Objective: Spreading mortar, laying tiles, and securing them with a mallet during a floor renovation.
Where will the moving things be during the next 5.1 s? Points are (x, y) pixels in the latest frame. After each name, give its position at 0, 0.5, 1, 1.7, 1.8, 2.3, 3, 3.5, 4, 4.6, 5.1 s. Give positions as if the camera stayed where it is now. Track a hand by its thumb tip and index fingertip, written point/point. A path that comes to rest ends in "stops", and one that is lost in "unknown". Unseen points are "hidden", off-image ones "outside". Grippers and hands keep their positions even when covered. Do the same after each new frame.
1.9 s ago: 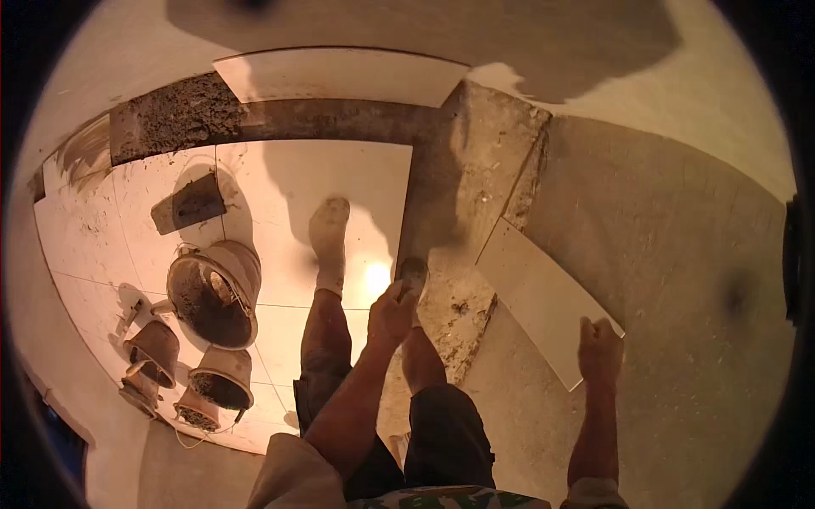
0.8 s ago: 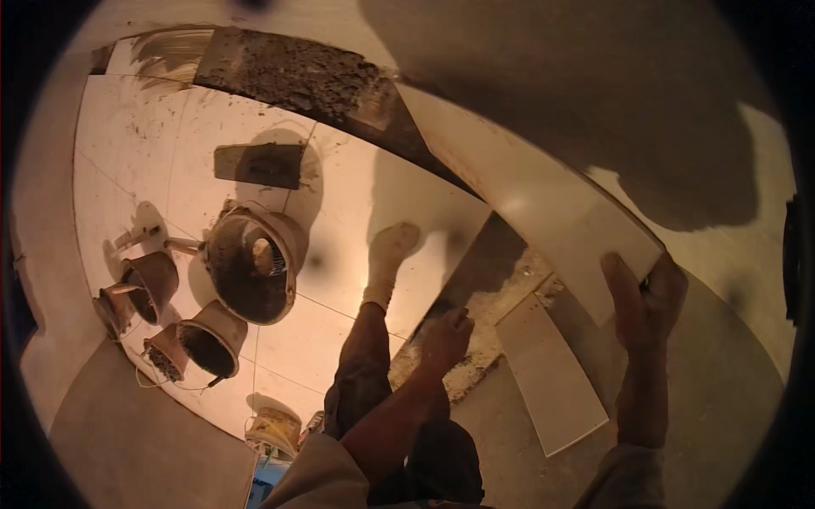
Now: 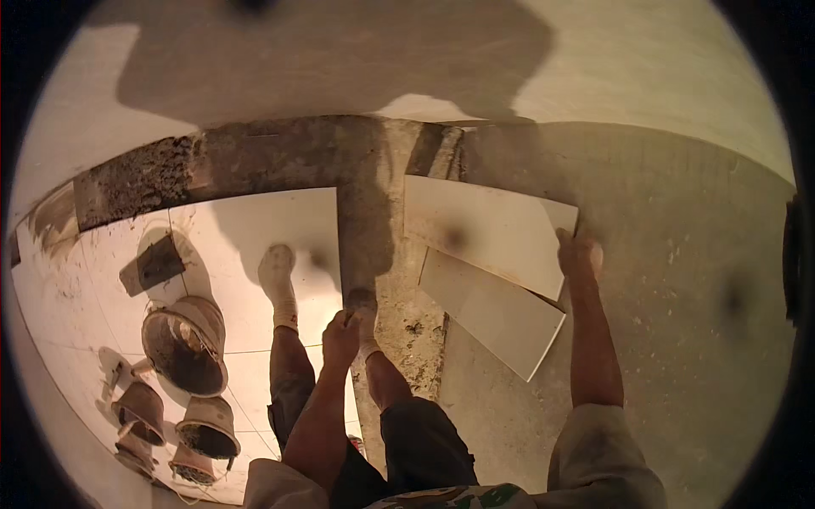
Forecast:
left hand: (356, 316)/(351, 310) (356, 328)/(350, 320) (349, 308)/(341, 302) (313, 312)/(301, 295) (266, 312)/(257, 295) (222, 472)/(227, 453) (306, 462)/(310, 454) (258, 466)/(263, 456) (200, 492)/(207, 484) outside/(266, 497) outside
right hand: (561, 232)/(575, 244) (561, 274)/(580, 302) (690, 502)/(708, 444) unknown

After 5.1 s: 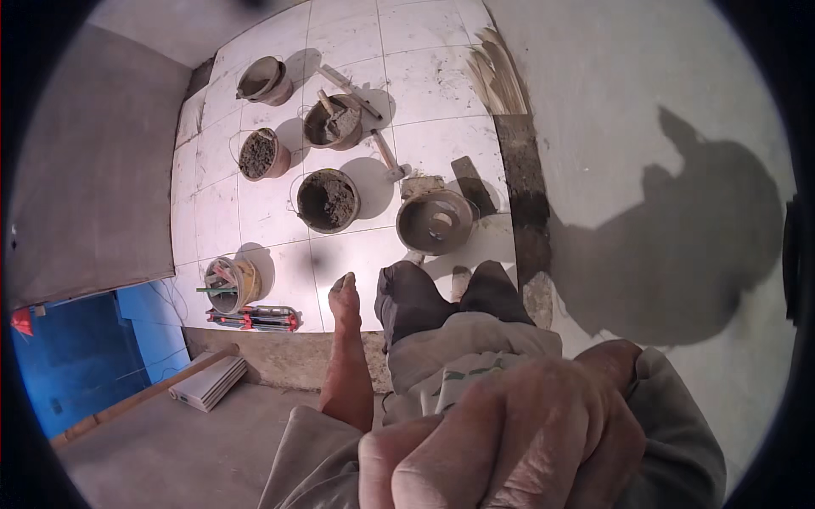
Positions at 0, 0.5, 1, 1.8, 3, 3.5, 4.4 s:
left hand: (350, 275)/(352, 276) (362, 253)/(364, 253) (353, 253)/(358, 254) (325, 268)/(334, 273) (344, 266)/(353, 270) (339, 293)/(340, 291) (287, 299)/(293, 300)

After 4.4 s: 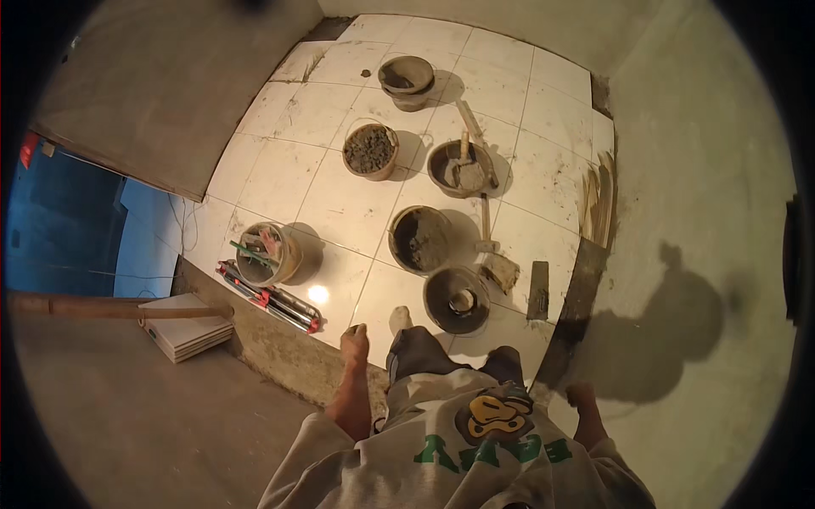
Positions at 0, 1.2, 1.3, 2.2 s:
water bucket with a scoop inside: (456, 299) (456, 299) (456, 299) (465, 313)
left hand: (362, 325)/(361, 326) (356, 284)/(340, 277) (369, 261)/(352, 245) (423, 239)/(415, 241)
right hand: (564, 391)/(567, 392) (480, 369)/(486, 369) (473, 359)/(482, 359) (457, 334)/(451, 335)

